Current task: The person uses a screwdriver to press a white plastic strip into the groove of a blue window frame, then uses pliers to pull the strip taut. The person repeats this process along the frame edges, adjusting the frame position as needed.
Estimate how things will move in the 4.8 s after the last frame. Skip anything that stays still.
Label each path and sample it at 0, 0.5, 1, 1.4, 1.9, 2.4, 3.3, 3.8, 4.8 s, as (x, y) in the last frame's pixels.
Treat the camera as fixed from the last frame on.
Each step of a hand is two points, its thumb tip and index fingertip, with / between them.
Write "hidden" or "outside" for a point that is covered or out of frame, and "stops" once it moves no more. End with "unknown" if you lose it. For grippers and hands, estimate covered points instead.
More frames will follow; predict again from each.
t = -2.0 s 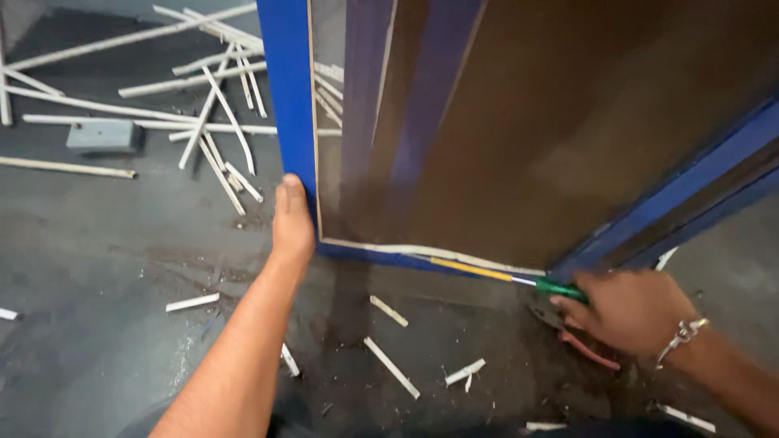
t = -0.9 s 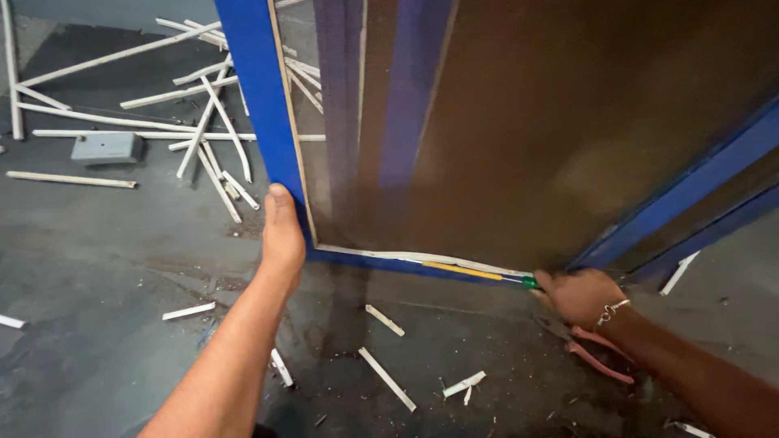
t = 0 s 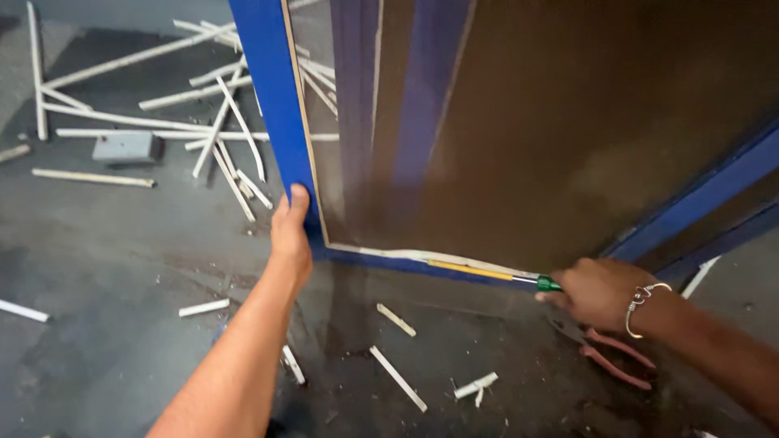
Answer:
green-handled screwdriver with yellow shaft: (506, 276) (483, 262) (528, 272) (522, 276) (514, 282) (521, 273) (518, 259) (459, 264) (385, 241)
blue window frame with mesh: (497, 136) (507, 137) (527, 141) (528, 137) (531, 129) (527, 141) stops
short white plastic strip piece: hidden (408, 253) (408, 253) (413, 253) (352, 332) stops
left hand: (297, 187)/(314, 182) (305, 194)/(318, 187) (325, 190)/(342, 193) (321, 190)/(335, 186) (327, 189)/(339, 190) (326, 190)/(339, 190) (334, 186)/(343, 186) (343, 200)/(333, 184) (403, 257)/(396, 214)
right hand: (541, 298)/(571, 303) (513, 290)/(549, 286) (553, 290)/(580, 270) (544, 294)/(567, 273) (548, 299)/(559, 285) (549, 288)/(562, 270) (562, 278)/(555, 248) (494, 279)/(496, 256) (362, 208)/(399, 200)

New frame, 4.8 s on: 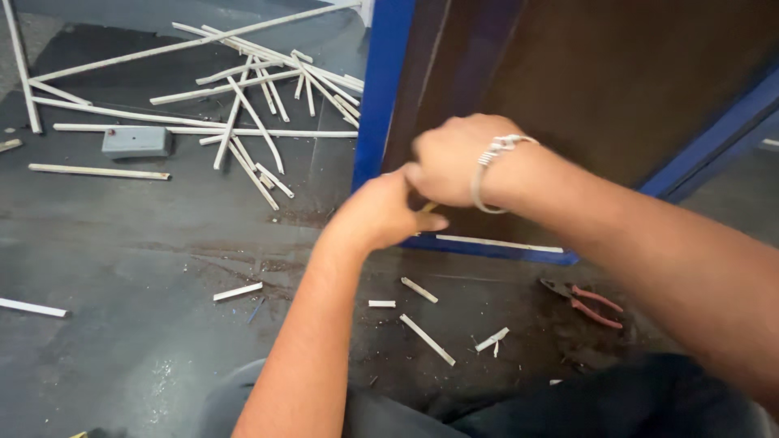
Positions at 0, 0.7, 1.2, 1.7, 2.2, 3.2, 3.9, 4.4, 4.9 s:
green-handled screwdriver with yellow shaft: (427, 208) (436, 150) (440, 148) (446, 148) (445, 147) (416, 190) (440, 316) (479, 281) (459, 225)
red-handled pliers: (583, 302) (568, 295) (578, 150) (521, 127) (601, 51) (510, 277) stops
blue window frame with mesh: (542, 122) (542, 122) (542, 122) (542, 122) (542, 122) (521, 121) (510, 129) (517, 130) (516, 130)
left hand: (442, 221)/(428, 190) (455, 158)/(451, 165) (457, 160)/(450, 170) (461, 158)/(458, 158) (459, 161)/(456, 161) (366, 141)/(363, 132) (368, 139)/(363, 131) (371, 139)/(368, 135) (373, 138)/(370, 135)
right hand: (418, 177)/(441, 172) (565, 303)/(569, 287) (579, 179)/(592, 151) (518, 136)/(522, 88) (556, 95)/(564, 49) (402, 125)/(385, 140) (477, 373)/(448, 345) (497, 301)/(503, 278) (493, 229)/(480, 225)

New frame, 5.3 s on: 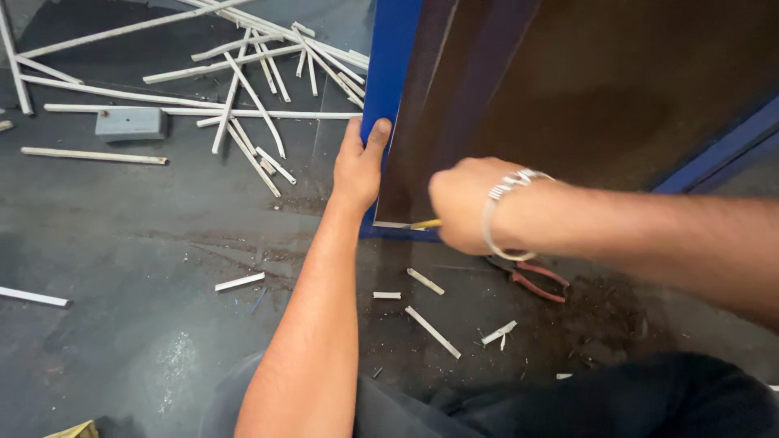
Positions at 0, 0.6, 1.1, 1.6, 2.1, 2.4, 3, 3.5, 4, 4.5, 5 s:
green-handled screwdriver with yellow shaft: (430, 224) (464, 293) (428, 211) (486, 274) (462, 307) (467, 299) (484, 268) (458, 207) (469, 265) (461, 299) (477, 241)
blue window frame with mesh: (538, 122) (568, 94) (544, 105) (540, 108) (553, 109) (552, 107) (540, 108) (515, 109) (531, 122) (556, 96) (540, 100)
right hand: (458, 230)/(467, 222) (485, 331)/(477, 309) (448, 214)/(469, 220) (511, 300)/(508, 281) (488, 320)/(478, 341) (491, 312)/(483, 326) (511, 290)/(513, 285) (483, 211)/(509, 225) (486, 287)/(489, 277) (476, 317)/(470, 326) (493, 255)/(514, 269)

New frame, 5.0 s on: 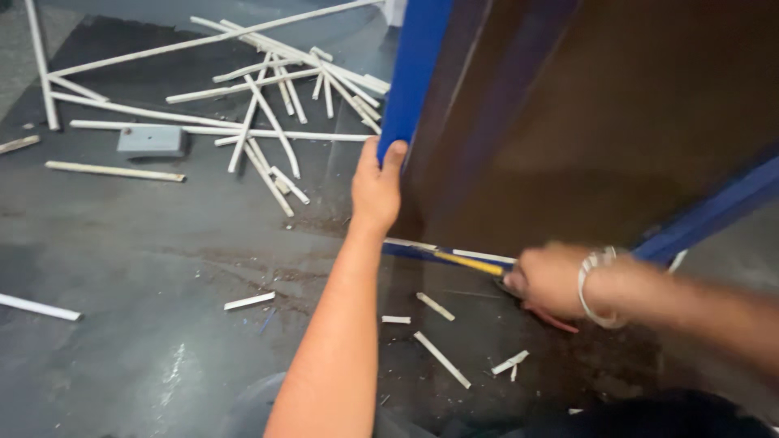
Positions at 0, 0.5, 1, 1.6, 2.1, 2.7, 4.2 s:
green-handled screwdriver with yellow shaft: (489, 268) (464, 321) (455, 326) (476, 303) (473, 300) (464, 292) (471, 267)
blue window frame with mesh: (557, 134) (555, 144) (560, 135) (550, 139) (554, 137) (558, 137) (572, 129)
right hand: (505, 283)/(527, 297) (469, 338)/(474, 359) (459, 347)/(468, 356) (483, 317)/(495, 321) (485, 315)/(491, 307) (474, 305)/(483, 302) (476, 283)/(482, 292)

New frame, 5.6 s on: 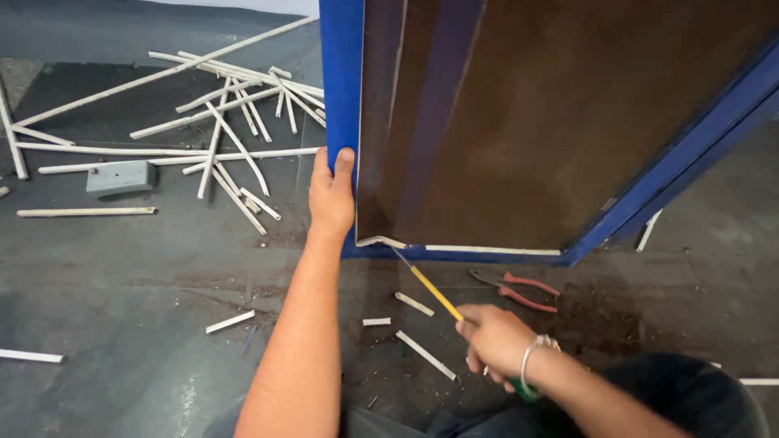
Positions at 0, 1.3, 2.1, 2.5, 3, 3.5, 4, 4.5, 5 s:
green-handled screwdriver with yellow shaft: (454, 313) (461, 238) (646, 221) (633, 222) (628, 220) (628, 218) (627, 215) (590, 249) (471, 263)
blue window frame with mesh: (511, 129) (519, 113) (497, 120) (503, 135) (499, 132) (496, 131) (521, 133) (545, 142) (545, 142)
bent white plastic strip piece: (381, 240) (390, 231) (407, 228) (410, 233) (415, 238) (419, 244) (458, 328) stops
left hand: (348, 150)/(348, 152) (350, 148)/(349, 150) (391, 221)/(374, 234) (429, 258)/(429, 247) (414, 253)/(406, 246) (419, 261)/(407, 254) (337, 241)/(301, 231) (455, 274)/(422, 233) (413, 265)/(411, 249)
right hand: (466, 331)/(459, 313) (454, 240)/(457, 258) (602, 219)/(610, 213) (572, 226)/(602, 221) (570, 224)/(600, 221) (567, 221)/(600, 220) (568, 218)/(595, 214) (556, 245)/(534, 247) (524, 249)/(519, 253)

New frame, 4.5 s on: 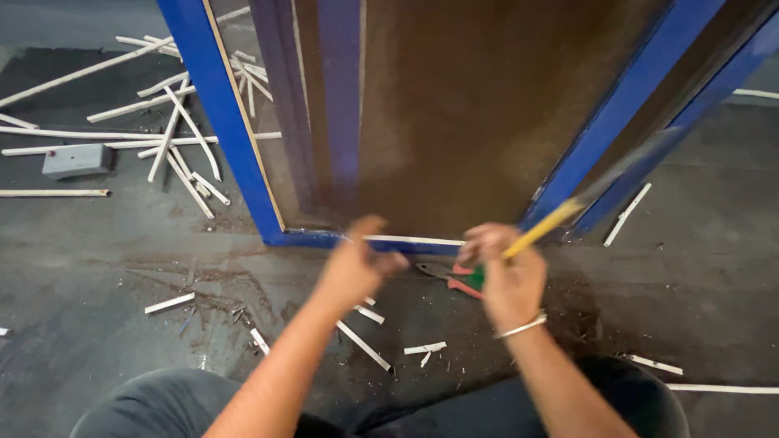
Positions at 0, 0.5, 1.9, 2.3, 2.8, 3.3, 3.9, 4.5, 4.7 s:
green-handled screwdriver with yellow shaft: (526, 240) (415, 252) (393, 205) (478, 176) (472, 166) (464, 172) (440, 203) (442, 337) (466, 327)
red-handled pliers: (455, 280) (455, 280) (465, 273) (643, 165) (598, 118) (523, 236) (563, 303) stops
left hand: (400, 263)/(372, 221) (344, 251)/(346, 236) (402, 199)/(399, 179) (479, 192)/(480, 180) (479, 184)/(477, 178) (452, 199)/(453, 182) (351, 243)/(330, 225) stops
right hand: (489, 235)/(473, 237) (477, 239)/(473, 244) (459, 278)/(475, 274) (602, 173)/(610, 166) (591, 161)/(582, 111) (541, 262)/(537, 241) (436, 157)/(439, 146) (442, 425)/(442, 402) (500, 403)/(498, 380)

